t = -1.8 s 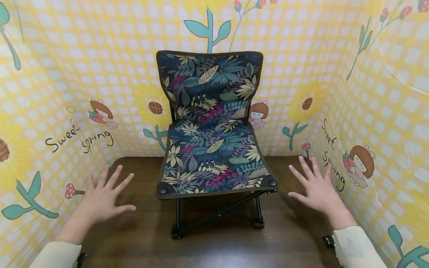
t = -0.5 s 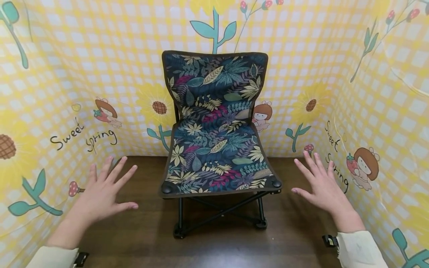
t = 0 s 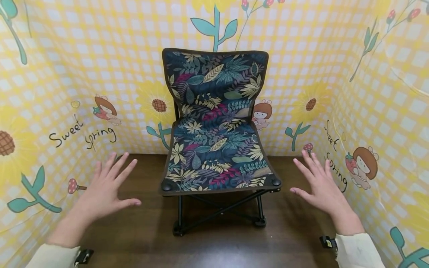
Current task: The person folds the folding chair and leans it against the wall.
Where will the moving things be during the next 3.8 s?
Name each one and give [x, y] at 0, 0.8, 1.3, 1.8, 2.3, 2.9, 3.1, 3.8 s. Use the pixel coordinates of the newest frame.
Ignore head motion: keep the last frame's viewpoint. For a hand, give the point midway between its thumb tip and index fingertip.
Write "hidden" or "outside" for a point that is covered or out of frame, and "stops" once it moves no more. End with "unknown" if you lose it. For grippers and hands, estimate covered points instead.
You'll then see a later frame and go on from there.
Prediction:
left hand: [133, 181] [137, 184] [139, 185] [143, 187] [151, 190] [158, 194] [162, 194] [164, 191]
right hand: [284, 174] [283, 174] [281, 176] [279, 180] [275, 184] [268, 185] [267, 186] [264, 184]

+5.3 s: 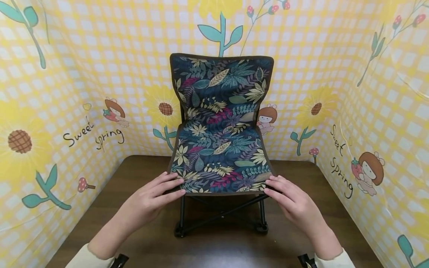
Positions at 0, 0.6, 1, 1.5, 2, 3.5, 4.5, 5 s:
left hand: [172, 192] [172, 193] [170, 193] [172, 189] [174, 188] [180, 181] [184, 176] [184, 173]
right hand: [262, 192] [260, 193] [261, 192] [259, 188] [257, 187] [254, 181] [251, 174] [249, 172]

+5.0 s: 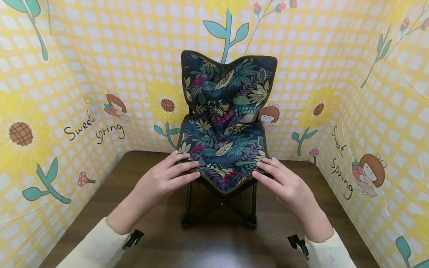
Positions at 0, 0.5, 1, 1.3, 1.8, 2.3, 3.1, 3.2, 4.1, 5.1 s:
left hand: [187, 173] [189, 171] [191, 169] [194, 167] [195, 166] [196, 164] [200, 163] [201, 162] [205, 161] [210, 161]
right hand: [252, 174] [252, 170] [251, 168] [250, 166] [247, 164] [245, 163] [244, 161] [243, 160] [240, 159] [239, 157]

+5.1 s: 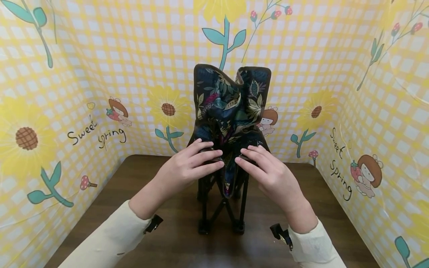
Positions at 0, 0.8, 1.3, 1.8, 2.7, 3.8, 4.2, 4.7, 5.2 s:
left hand: [210, 163] [211, 162] [211, 160] [214, 159] [214, 157] [211, 153] [209, 155] [202, 152] [194, 154]
right hand: [237, 159] [234, 159] [230, 158] [230, 155] [228, 154] [231, 157] [233, 158] [241, 156] [252, 157]

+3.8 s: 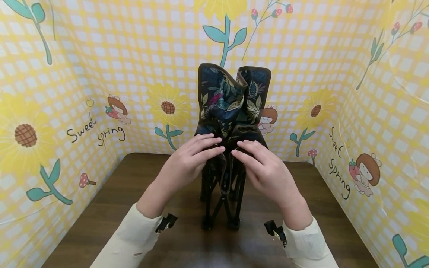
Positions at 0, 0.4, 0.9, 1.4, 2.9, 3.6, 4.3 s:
left hand: [211, 152] [209, 154] [202, 151] [194, 153] [188, 177] [192, 188] [200, 194]
right hand: [231, 156] [233, 157] [241, 155] [252, 156] [263, 174] [248, 181] [238, 189]

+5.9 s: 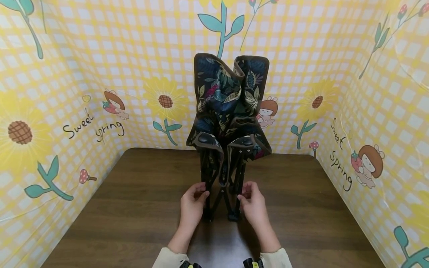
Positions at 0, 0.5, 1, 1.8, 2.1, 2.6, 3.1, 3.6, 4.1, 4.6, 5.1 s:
leaf-patterned folding chair: [227, 131] [227, 129] [227, 127] [227, 123] [228, 122] [227, 119] [228, 117] [227, 115] [227, 115] [227, 113] [226, 112]
left hand: [201, 187] [202, 185] [202, 182] [203, 177] [203, 175] [203, 173] [203, 170] [203, 167] [203, 165] [204, 163] [204, 161]
right hand: [233, 190] [233, 188] [232, 186] [231, 180] [231, 178] [230, 175] [229, 173] [229, 170] [229, 168] [228, 165] [229, 163]

